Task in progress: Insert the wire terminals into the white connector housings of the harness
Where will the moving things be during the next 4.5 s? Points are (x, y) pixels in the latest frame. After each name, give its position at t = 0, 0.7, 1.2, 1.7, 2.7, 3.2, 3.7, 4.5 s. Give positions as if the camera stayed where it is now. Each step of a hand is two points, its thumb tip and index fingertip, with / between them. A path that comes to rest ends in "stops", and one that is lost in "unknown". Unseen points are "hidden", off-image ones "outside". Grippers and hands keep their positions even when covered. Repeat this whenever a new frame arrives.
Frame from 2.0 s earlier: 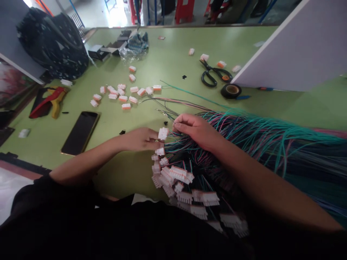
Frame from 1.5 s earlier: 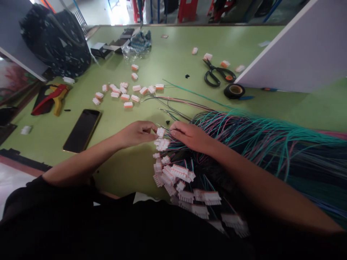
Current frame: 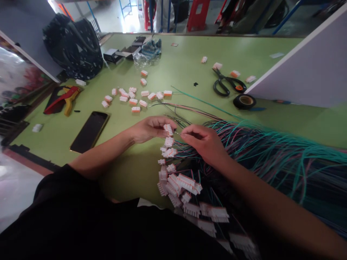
white connector housing with orange insert: (168, 130) (171, 131) (175, 127) (174, 130) (175, 129) (175, 130) (175, 131) (176, 133)
left hand: (171, 135)/(175, 128) (175, 137)/(173, 129) (177, 125)/(176, 121) (180, 126)/(173, 126) (180, 128)/(175, 125) (181, 128)/(175, 126) (182, 129)/(176, 128) (181, 132)/(176, 130)
right hand: (182, 135)/(182, 139) (185, 136)/(185, 141) (184, 136)/(186, 143) (185, 136)/(187, 142) (187, 136)/(188, 142) (187, 136)/(188, 142) (187, 136)/(187, 142) (183, 137)/(183, 144)

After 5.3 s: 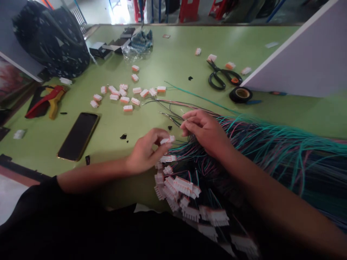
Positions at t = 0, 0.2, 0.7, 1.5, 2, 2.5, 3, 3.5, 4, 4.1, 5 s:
white connector housing with orange insert: (168, 140) (169, 144) (166, 132) (167, 131) (169, 130) (168, 127) (163, 130) stops
left hand: (170, 145)/(167, 141) (172, 148)/(170, 144) (169, 131)/(165, 127) (172, 134)/(165, 130) (173, 133)/(168, 127) (172, 129)/(167, 124) (168, 129)/(163, 124) (166, 128)/(164, 122) (168, 127)/(165, 121) stops
right hand: (185, 123)/(182, 117) (182, 125)/(178, 120) (182, 135)/(181, 141) (179, 135)/(180, 143) (176, 132)/(177, 139) (175, 131)/(176, 136) (175, 137)/(172, 137) (177, 123)/(176, 124) (180, 133)/(178, 139) (181, 132)/(178, 138) (182, 132)/(181, 138)

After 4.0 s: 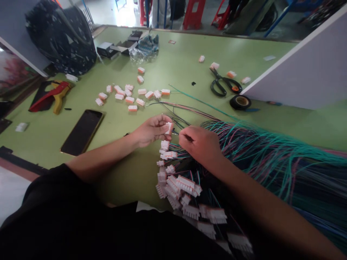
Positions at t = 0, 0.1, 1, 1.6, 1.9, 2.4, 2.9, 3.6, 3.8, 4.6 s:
left hand: (173, 128)/(170, 123) (173, 128)/(170, 123) (174, 130)/(170, 124) (177, 132)/(171, 126) (177, 134)/(170, 129) (175, 132)/(170, 127) (176, 133)/(171, 128) (170, 132)/(165, 127) stops
right hand: (183, 135)/(181, 141) (184, 134)/(181, 139) (185, 134)/(184, 139) (179, 135)/(177, 140) (179, 136)/(177, 141) (179, 138)/(176, 143) (177, 136)/(176, 140) (189, 127)/(184, 129) (184, 131)/(182, 132) (187, 126)/(184, 126)

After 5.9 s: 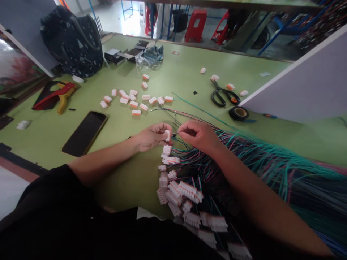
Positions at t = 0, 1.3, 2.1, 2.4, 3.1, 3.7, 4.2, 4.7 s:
right hand: (180, 133)/(178, 135) (180, 138)/(178, 140) (183, 127)/(182, 132) (198, 119)/(198, 123) (177, 131)/(175, 133) (182, 134)/(181, 137) (181, 135)/(179, 138) (178, 136)/(176, 139)

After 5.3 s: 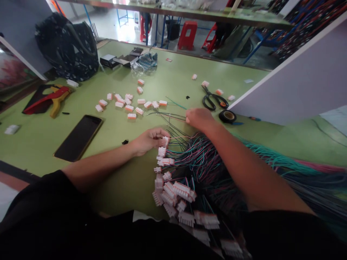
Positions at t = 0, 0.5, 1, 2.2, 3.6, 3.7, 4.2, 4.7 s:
pink wire with metal terminal: (184, 118) (180, 110) (176, 116) (180, 116) (174, 138) (173, 138) (172, 140) hidden
right hand: (190, 117)/(188, 118) (184, 109)/(183, 109) (176, 116)/(174, 116) (180, 120)/(177, 118) (177, 140)/(181, 145) (176, 140)/(182, 145) (175, 141)/(177, 146) (174, 133)/(173, 133)

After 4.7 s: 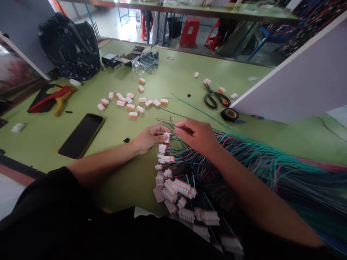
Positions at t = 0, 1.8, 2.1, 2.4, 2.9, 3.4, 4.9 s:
teal wire with metal terminal: (195, 109) (195, 109) (195, 109) (195, 108) (180, 99) (178, 144) (177, 138)
right hand: (175, 131)/(174, 131) (173, 139)/(173, 143) unknown

